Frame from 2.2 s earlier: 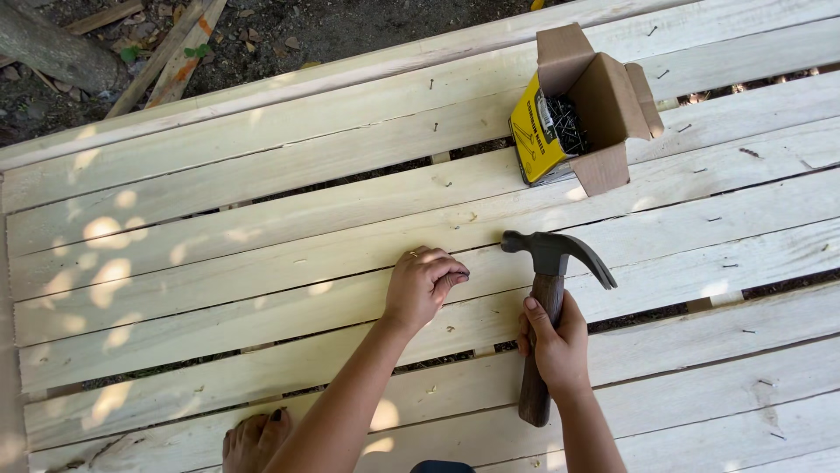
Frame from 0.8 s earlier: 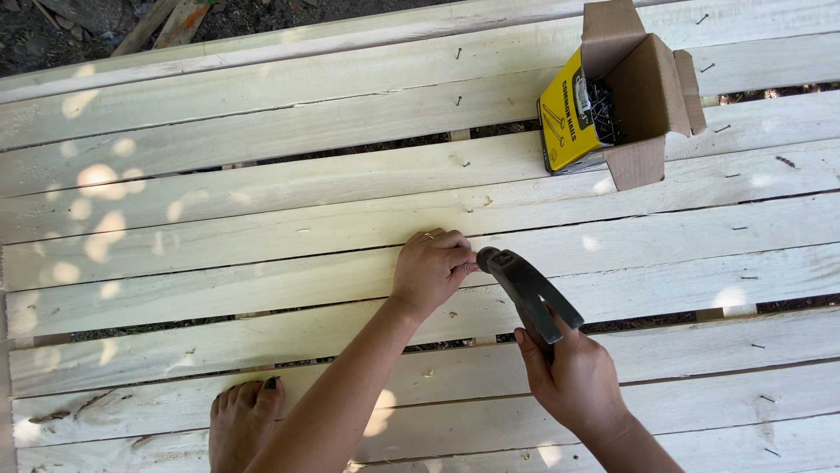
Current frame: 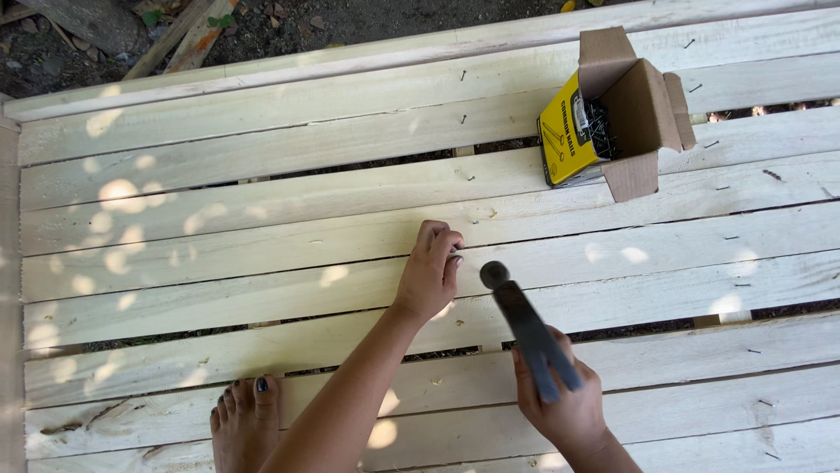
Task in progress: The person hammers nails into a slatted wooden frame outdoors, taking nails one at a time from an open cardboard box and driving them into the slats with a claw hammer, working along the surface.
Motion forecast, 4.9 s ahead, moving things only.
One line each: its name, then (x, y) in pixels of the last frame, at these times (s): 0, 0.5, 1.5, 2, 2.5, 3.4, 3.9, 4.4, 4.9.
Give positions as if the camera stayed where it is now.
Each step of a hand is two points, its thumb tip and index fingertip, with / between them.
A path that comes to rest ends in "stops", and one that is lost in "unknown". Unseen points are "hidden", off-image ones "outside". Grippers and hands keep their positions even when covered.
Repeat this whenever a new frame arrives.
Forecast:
claw hammer with wooden handle: (528, 331) (526, 284) (738, 400) (753, 431) (631, 439) (660, 434) (652, 445) outside (700, 391)
small dark steel nail: (455, 256) (512, 368) (512, 368) (512, 368) (512, 368) (512, 368) (512, 368) (512, 368) hidden
small dark steel nail: hidden hidden hidden (534, 317) (529, 421) (566, 414) (589, 406) (585, 400) hidden
left hand: (452, 259)/(456, 247) (430, 227)/(424, 212) (627, 155)/(640, 148) (535, 332)/(538, 327) (529, 422)/(529, 415) (566, 414)/(567, 409) (589, 404)/(588, 383) (573, 400)/(598, 390) (538, 328)/(536, 315)
right hand: (512, 339)/(525, 326) (505, 312)/(532, 289) (696, 399)/(693, 414) (711, 440)/(705, 442) (612, 460)/(614, 460) (640, 453)/(641, 453) outside/(658, 445) outside (676, 419)/(693, 408)

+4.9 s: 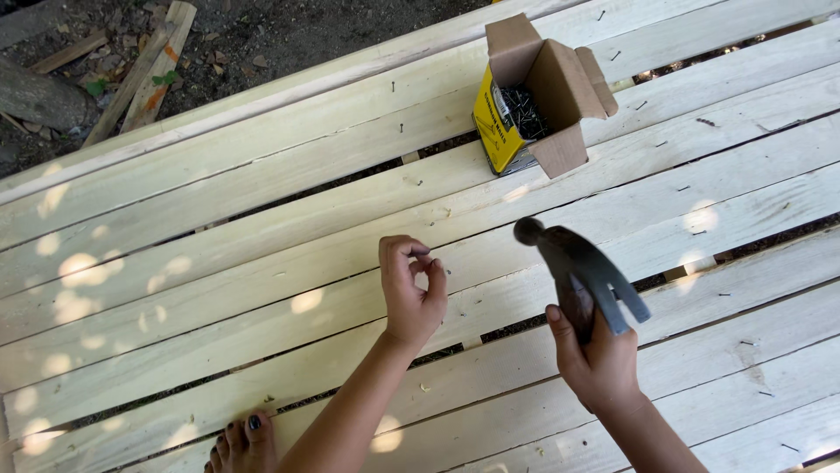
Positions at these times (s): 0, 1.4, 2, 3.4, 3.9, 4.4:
claw hammer with wooden handle: (575, 282) (686, 436) outside outside outside outside
open yellow cardboard box of nails: (535, 105) (586, 349) (568, 342) (556, 292) stops
small dark steel nail: hidden hidden hidden outside (428, 425) (439, 463)
left hand: (435, 259)/(425, 245) (544, 352)/(533, 352) (578, 443)/(581, 430) outside (427, 440)/(428, 432) (439, 470)/(436, 468)
right hand: (558, 311)/(574, 299) (650, 421)/(653, 420) outside outside outside outside

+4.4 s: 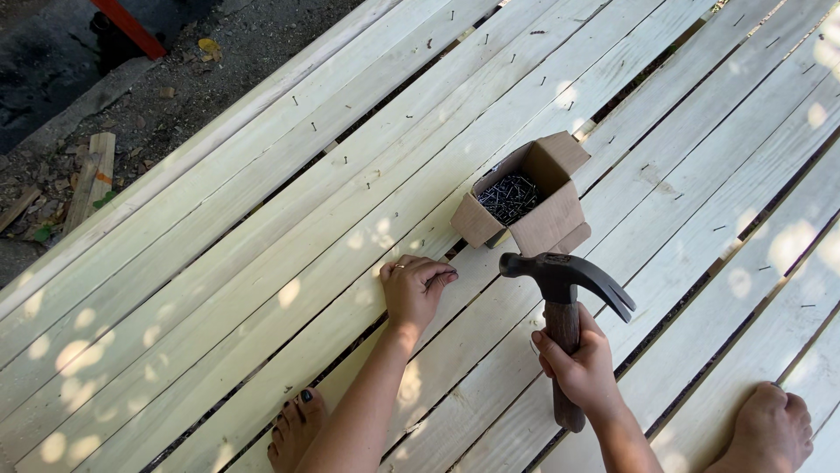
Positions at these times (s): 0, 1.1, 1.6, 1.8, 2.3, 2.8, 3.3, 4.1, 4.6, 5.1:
claw hammer with wooden handle: (562, 310) (500, 321) (507, 320) (499, 322) (471, 326) (483, 314) (540, 326) (610, 344) (574, 372) (556, 365)
small dark steel nail: (454, 273) (450, 287) (442, 296) (440, 297) (433, 298) (432, 298) hidden hidden hidden hidden
small dark steel nail: hidden hidden hidden hidden hidden hidden hidden (504, 222) (485, 344) (483, 333)
left hand: (455, 273)/(452, 275) (446, 288)/(444, 288) (441, 294)/(437, 295) (439, 295)/(435, 296) (434, 298)/(431, 297) (379, 293)/(386, 277) (452, 197)/(466, 189) (500, 221)/(494, 217) (480, 340)/(476, 334) (481, 330)/(474, 327)
right hand: (535, 333)/(544, 322) (484, 347)/(503, 335) (489, 348)/(507, 336) (482, 351)/(501, 341) (467, 364)/(486, 339) (474, 358)/(493, 335) (520, 356)/(533, 350) (579, 357)/(590, 356) (550, 386)/(559, 384) (532, 381)/(541, 374)

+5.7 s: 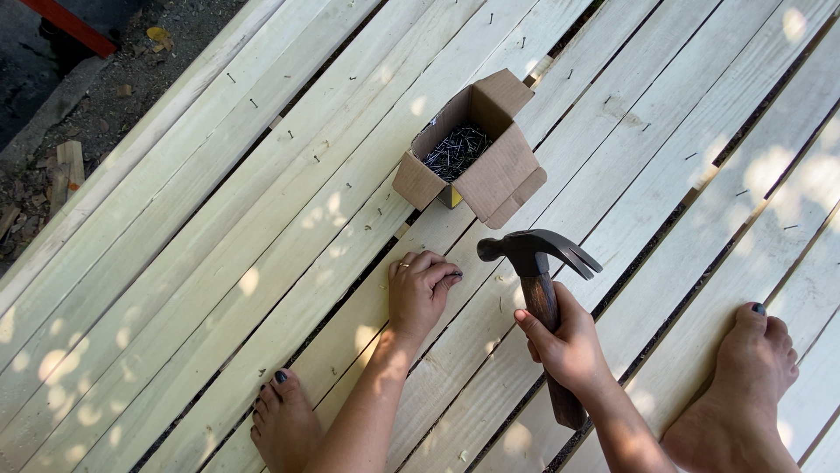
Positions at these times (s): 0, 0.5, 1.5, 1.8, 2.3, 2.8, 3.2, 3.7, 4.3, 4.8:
claw hammer with wooden handle: (539, 292) (526, 296) (524, 306) (537, 274) (588, 242) (598, 240) (596, 219) (559, 211) stops
small dark steel nail: (459, 273) (454, 281) (445, 287) (445, 287) hidden hidden hidden hidden hidden hidden
small dark steel nail: hidden hidden hidden hidden hidden hidden hidden (573, 193) (603, 8) hidden
left hand: (460, 276)/(456, 273) (457, 282)/(450, 281) (389, 276)/(392, 267) (389, 276)/(390, 264) (449, 142)/(457, 142) (479, 133)/(486, 141) (480, 122)/(488, 120) (555, 198)/(576, 190) outside (377, 152)/(406, 134)
right hand: (514, 310)/(528, 309) (506, 333)/(523, 320) (478, 343)/(490, 329) (496, 326)/(516, 310) (576, 263)/(578, 271) (635, 256)/(629, 267) (616, 242)/(617, 247) (565, 261)/(600, 210) outside (578, 275)/(529, 106)

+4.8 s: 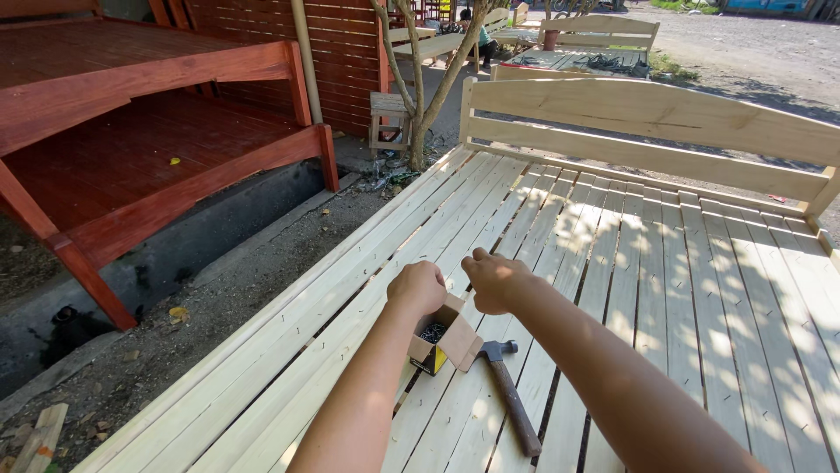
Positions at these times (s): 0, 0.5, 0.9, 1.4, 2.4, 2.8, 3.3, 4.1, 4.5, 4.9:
claw hammer with wooden handle: (507, 385) (507, 385) (507, 385) (507, 385) (507, 385) (495, 384) outside outside outside outside
open yellow cardboard box of nails: (440, 336) (440, 336) (440, 336) (440, 336) (439, 331) (429, 331) (514, 363) (675, 434) (702, 433) (702, 433)
small dark steel nail: hidden hidden hidden hidden hidden hidden hidden hidden (529, 356) (445, 371)
left hand: (435, 290)/(440, 287) (421, 260)/(424, 257) (422, 245)/(424, 244) (420, 277)/(408, 279) (419, 299)/(417, 305) (419, 294)/(416, 292) (518, 321)/(514, 315) (670, 367)/(653, 359) (524, 355)/(525, 360) (444, 368)/(446, 370)
right hand: (487, 295)/(469, 272) (488, 252)/(483, 252) (472, 263)/(466, 253) (455, 284)/(456, 274) (453, 307)/(459, 306) (492, 357)/(510, 356) (568, 445)/(574, 465) outside outside (616, 437)/(626, 438)

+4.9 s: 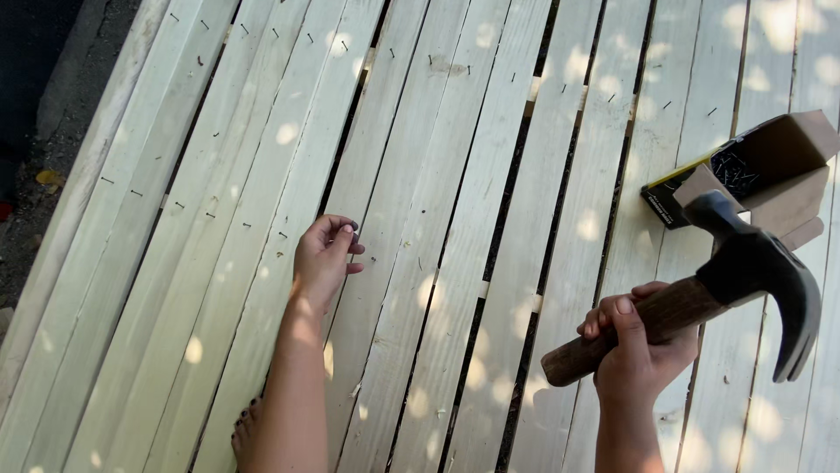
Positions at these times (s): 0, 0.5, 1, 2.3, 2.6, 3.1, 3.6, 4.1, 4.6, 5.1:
claw hammer with wooden handle: (689, 300) (522, 300) (516, 306) (470, 302) (457, 294) (475, 283) (607, 278) (747, 351) (713, 329) (723, 332)
small dark steel nail: (354, 233) (404, 264) (410, 266) (409, 272) (405, 272) (410, 282) stops
left hand: (352, 227)/(359, 227) (398, 268)/(404, 262) (399, 267)/(405, 263) (411, 273)/(389, 247) (411, 271)/(387, 249) (368, 271)/(367, 263) (517, 217)/(524, 203) (733, 192)/(734, 191) (722, 195)/(727, 194) (788, 190)/(807, 179)
right hand: (622, 299)/(637, 294) (485, 327)/(493, 320) (481, 326)/(489, 318) (444, 332)/(458, 333) (433, 317)/(445, 327) (438, 311)/(448, 328) (623, 301)/(590, 313) outside/(792, 379) (820, 353)/(740, 348) (838, 357)/(756, 354)

